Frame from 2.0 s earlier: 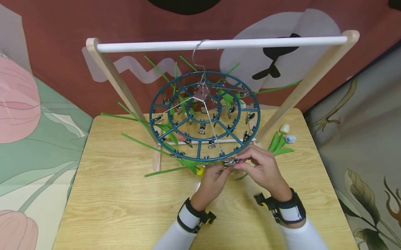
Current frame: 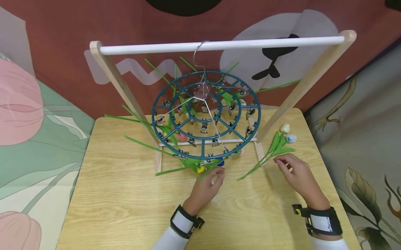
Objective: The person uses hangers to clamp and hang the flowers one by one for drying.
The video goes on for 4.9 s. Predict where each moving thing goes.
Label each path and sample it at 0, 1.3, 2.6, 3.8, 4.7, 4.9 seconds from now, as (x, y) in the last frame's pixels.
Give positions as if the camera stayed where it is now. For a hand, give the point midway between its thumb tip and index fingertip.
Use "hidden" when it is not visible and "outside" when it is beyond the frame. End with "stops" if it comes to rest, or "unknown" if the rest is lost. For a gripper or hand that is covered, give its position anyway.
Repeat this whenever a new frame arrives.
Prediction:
white tulip: (278, 140) (278, 140) (278, 153) (263, 171) (245, 174) (244, 174)
left hand: (226, 173) (229, 187) (240, 174) (242, 174) (249, 174) (250, 175)
right hand: (277, 161) (267, 155) (261, 164) (267, 169) (258, 159) (259, 140)

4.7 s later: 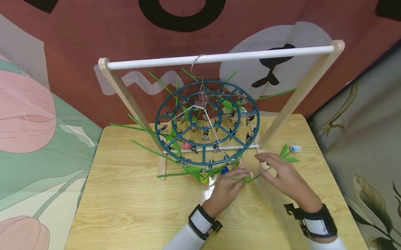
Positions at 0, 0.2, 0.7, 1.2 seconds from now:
left hand: (250, 180) (251, 180) (250, 176) (248, 172)
right hand: (258, 164) (259, 146) (250, 141) (253, 154)

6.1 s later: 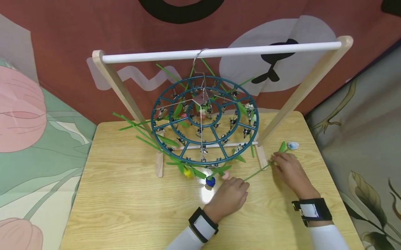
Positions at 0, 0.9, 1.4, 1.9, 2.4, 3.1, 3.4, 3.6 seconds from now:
light blue tulip: (276, 158) (275, 168) (265, 172) (260, 176) (254, 177) (236, 179) (241, 178) (242, 178)
left hand: (249, 190) (248, 182) (238, 181) (241, 186) (250, 186) (245, 177) (248, 180) (250, 181)
right hand: (275, 164) (276, 169) (265, 171) (267, 175) (260, 175) (254, 154) (252, 136) (251, 130)

